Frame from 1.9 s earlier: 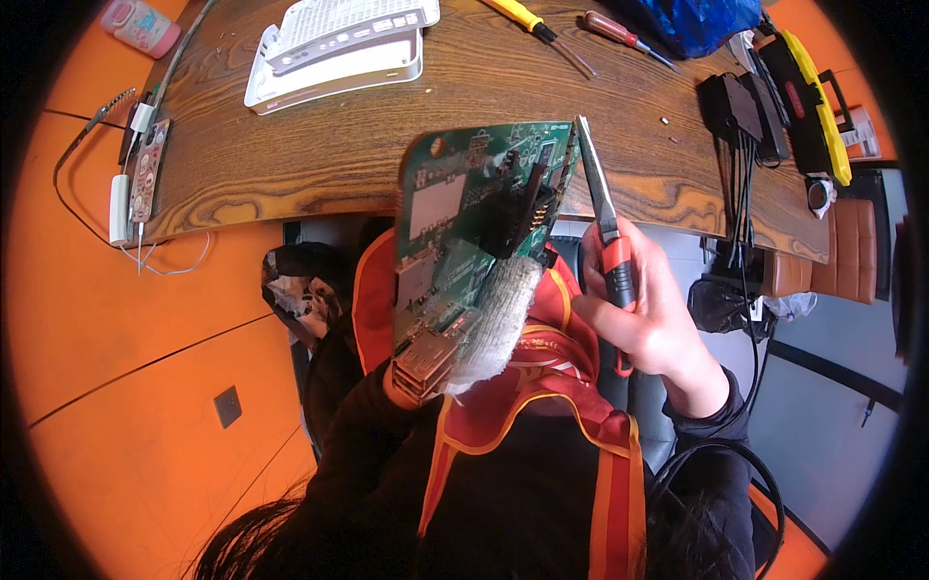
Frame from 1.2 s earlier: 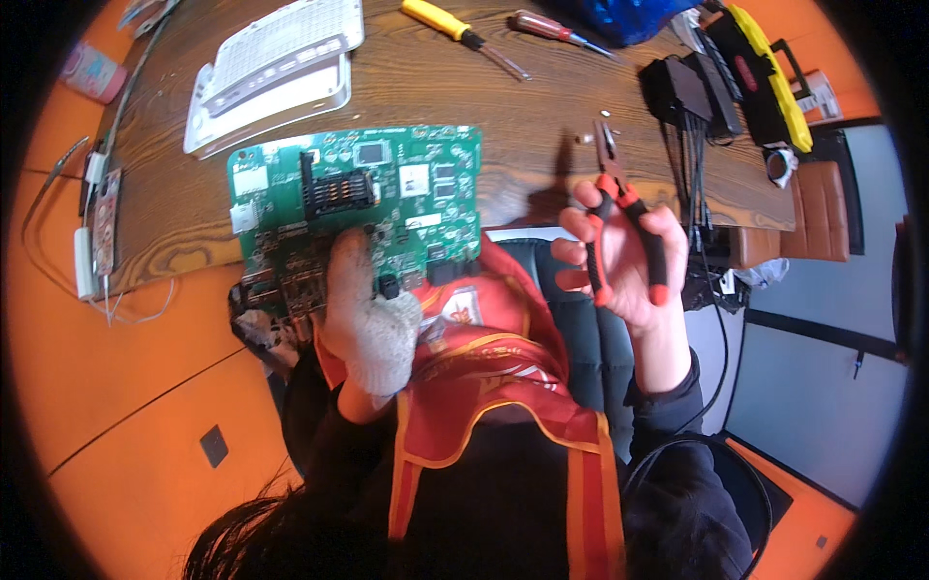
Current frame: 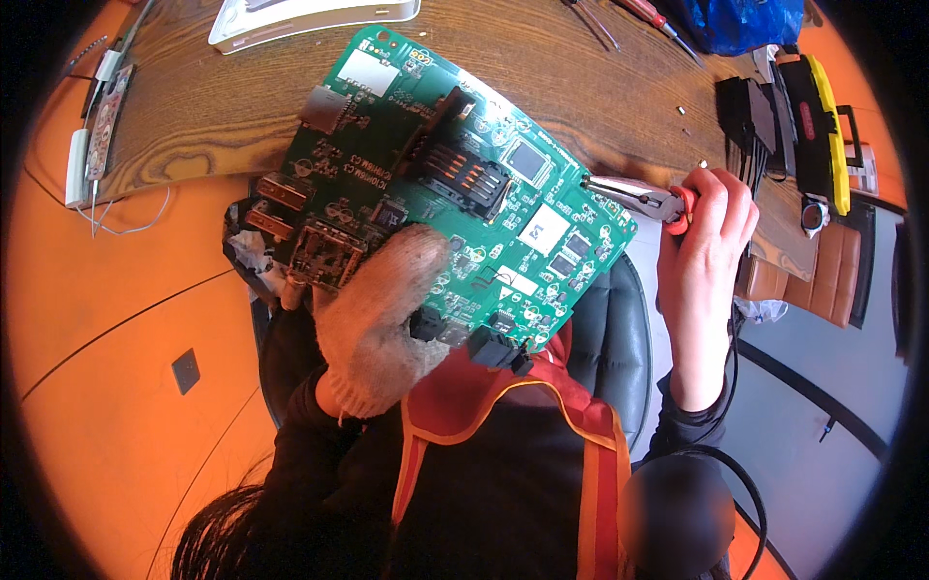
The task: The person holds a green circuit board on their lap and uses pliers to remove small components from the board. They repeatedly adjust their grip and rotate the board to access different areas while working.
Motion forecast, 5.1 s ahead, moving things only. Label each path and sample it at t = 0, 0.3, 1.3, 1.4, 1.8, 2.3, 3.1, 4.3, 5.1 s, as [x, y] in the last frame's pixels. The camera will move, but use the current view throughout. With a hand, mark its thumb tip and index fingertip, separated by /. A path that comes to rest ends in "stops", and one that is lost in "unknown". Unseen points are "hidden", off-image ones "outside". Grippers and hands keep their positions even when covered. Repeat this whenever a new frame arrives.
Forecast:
green circuit board: [443, 206] [450, 206] [490, 223] [493, 230] [493, 237] [457, 177] [459, 194] [500, 240] [441, 158]
red-handled needle-nose pliers: [674, 206] [668, 211] [613, 268] [608, 272] [614, 293] [674, 292] [674, 192] [645, 261] [676, 207]
left hand: [449, 268]/[457, 235] [448, 265]/[456, 225] [514, 284]/[519, 212] [513, 278]/[522, 205] [506, 251]/[508, 198] [433, 190]/[498, 157] [388, 215]/[443, 195] [505, 275]/[505, 228] [387, 178]/[419, 155]
right hand: [678, 214]/[690, 173] [671, 230]/[682, 182] [584, 321]/[589, 304] [596, 322]/[589, 306] [664, 325]/[606, 334] [664, 372]/[626, 321] [680, 207]/[687, 161] [611, 312]/[639, 287] [686, 219]/[647, 213]

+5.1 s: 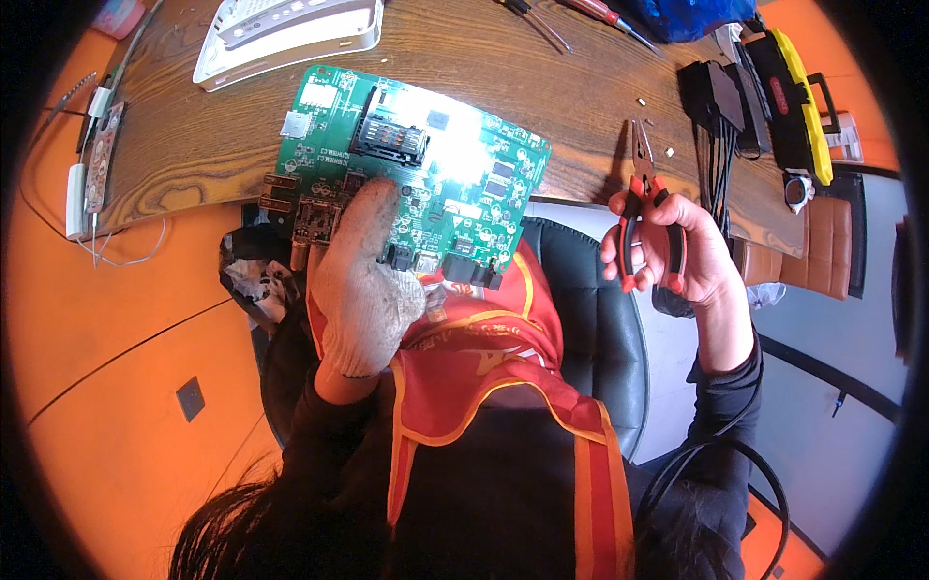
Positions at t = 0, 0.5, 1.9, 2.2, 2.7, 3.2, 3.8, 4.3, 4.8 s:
green circuit board: [411, 174] [442, 130] [425, 191] [421, 192] [422, 193] [429, 192] [423, 195] [437, 215] [426, 199]
red-handled needle-nose pliers: [644, 196] [628, 213] [678, 192] [666, 189] [663, 191] [660, 199] [667, 183] [652, 183] [671, 182]
left hand: [362, 197]/[391, 173] [390, 168]/[412, 141] [446, 295]/[431, 229] [441, 302]/[427, 239] [442, 301]/[432, 237] [442, 299]/[436, 239] [451, 293]/[427, 240] [449, 298]/[424, 247] [448, 295]/[420, 239]
right hand: [655, 206]/[616, 206] [648, 276]/[590, 218] [688, 219]/[685, 161] [676, 220]/[672, 164] [671, 221]/[668, 169] [662, 219]/[662, 185] [668, 197]/[673, 161] [654, 197]/[661, 178] [681, 196]/[675, 154]

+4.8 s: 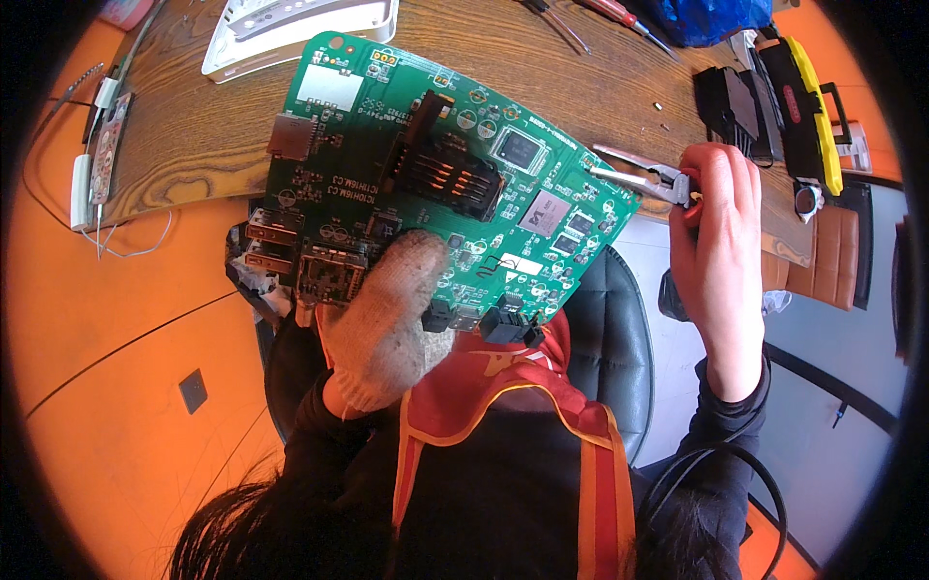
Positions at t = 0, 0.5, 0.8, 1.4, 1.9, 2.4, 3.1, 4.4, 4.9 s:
green circuit board: [440, 199] [408, 195] [320, 180] [265, 212] [355, 171] [350, 187] [367, 190] [339, 221] [357, 235]
red-handled needle-nose pliers: [687, 190] [756, 131] [636, 106] [613, 106] [688, 126] [644, 109] [648, 86] [638, 78] [638, 78]
left hand: [459, 296]/[433, 240] [342, 228]/[377, 172] [295, 213]/[286, 167] [255, 250]/[229, 204] [336, 219]/[348, 191] [396, 251]/[368, 207] [388, 257]/[360, 215] [345, 274]/[335, 240] [372, 303]/[359, 249]
right hand: [696, 204]/[692, 162] [715, 141]/[721, 117] [612, 112]/[615, 91] [611, 119]/[625, 115] [663, 111]/[665, 92] [614, 108]/[612, 87] [629, 87]/[625, 78] [615, 89]/[613, 80] [615, 89]/[613, 76]

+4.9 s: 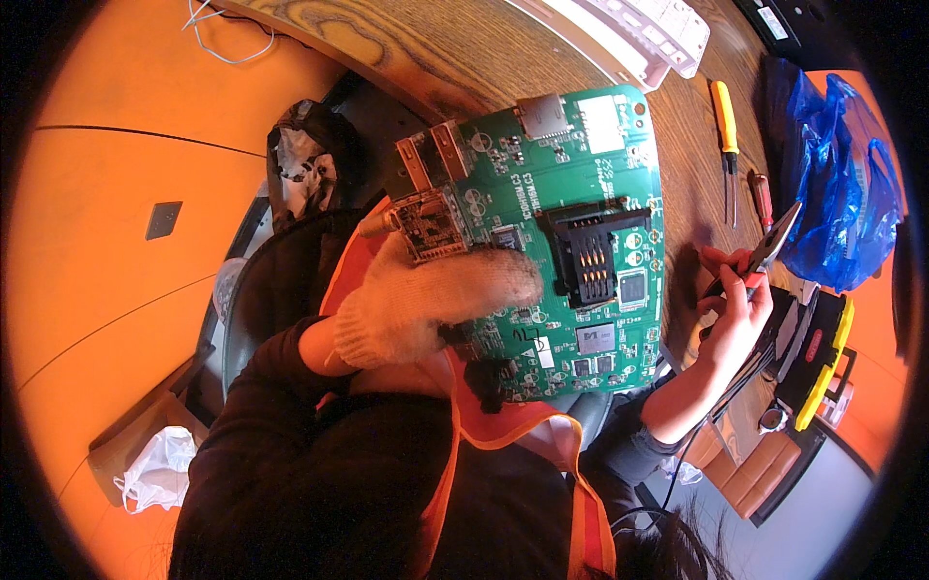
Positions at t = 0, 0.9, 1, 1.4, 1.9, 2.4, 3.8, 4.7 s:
green circuit board: [540, 249] [545, 259] [541, 258] [538, 251] [536, 229] [527, 192] [514, 190] [551, 147]
red-handled needle-nose pliers: [748, 270] [749, 269] [747, 269] [758, 295] [754, 320] [732, 279] [681, 199] [711, 199]
left hand: [511, 317]/[528, 260] [493, 378]/[539, 305] [494, 373]/[536, 303] [503, 323]/[531, 276] [489, 282]/[514, 238] [485, 243]/[507, 185] [528, 258]/[532, 223] [527, 204]/[534, 153]
right hand: [728, 264]/[732, 253] [725, 266]/[730, 251] [723, 266]/[728, 251] [742, 279]/[743, 266] [739, 297]/[741, 286] [704, 268]/[718, 253] [690, 220]/[696, 171] [712, 210]/[719, 173]

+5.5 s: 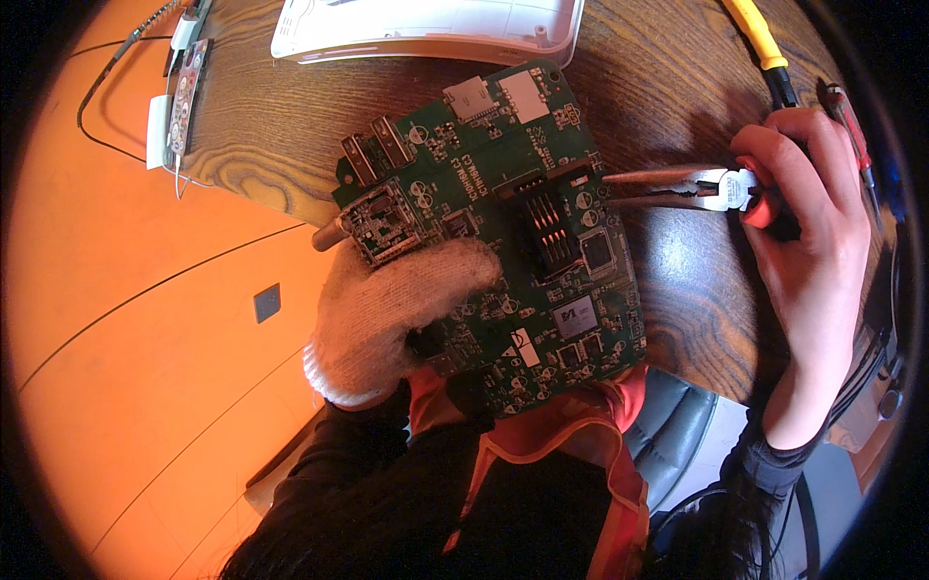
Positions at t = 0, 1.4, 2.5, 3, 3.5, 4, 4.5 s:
green circuit board: [496, 239] [494, 253] [493, 248] [493, 251] [493, 257] stops
left hand: [453, 266]/[469, 247] [455, 289]/[471, 260] [435, 292]/[464, 270] [425, 263]/[464, 251] [428, 296]/[474, 269] [429, 303]/[468, 272] [427, 295]/[468, 264]
right hand: [763, 195]/[757, 150] [770, 196]/[751, 143] [788, 210]/[759, 149] [773, 211]/[751, 152] [792, 203]/[764, 144] [786, 200]/[757, 141] [794, 198]/[758, 144]

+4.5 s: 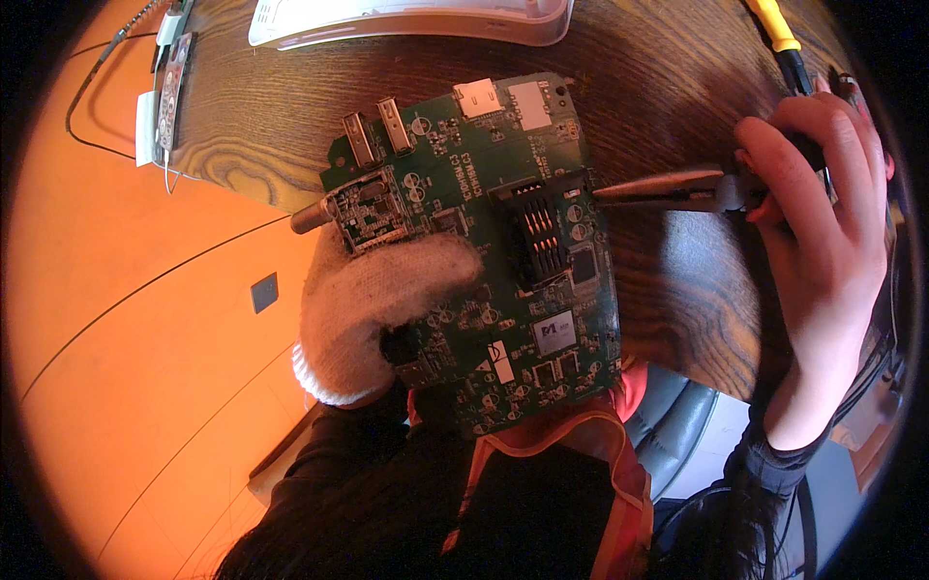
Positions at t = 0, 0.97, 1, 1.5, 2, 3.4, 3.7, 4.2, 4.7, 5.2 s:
green circuit board: [483, 251] [491, 250] [491, 250] [495, 252] [494, 255] [624, 164] [631, 114] [616, 117] [618, 121] [631, 215]
red-handled needle-nose pliers: [748, 191] [756, 198] [756, 199] [758, 203] [754, 202] [861, 168] hidden hidden hidden hidden
left hand: [414, 290]/[458, 256] [423, 295]/[462, 260] [423, 296]/[462, 260] [429, 295]/[464, 259] [435, 299]/[470, 263] [579, 286]/[603, 249] [609, 243]/[653, 186] [587, 276]/[627, 179] [618, 268]/[640, 195] [708, 317]/[743, 224]
right hand: [807, 191]/[772, 132] [805, 208]/[776, 144] [805, 207]/[776, 144] [809, 205]/[779, 148] [793, 206]/[776, 153] [817, 149]/[813, 109] unknown

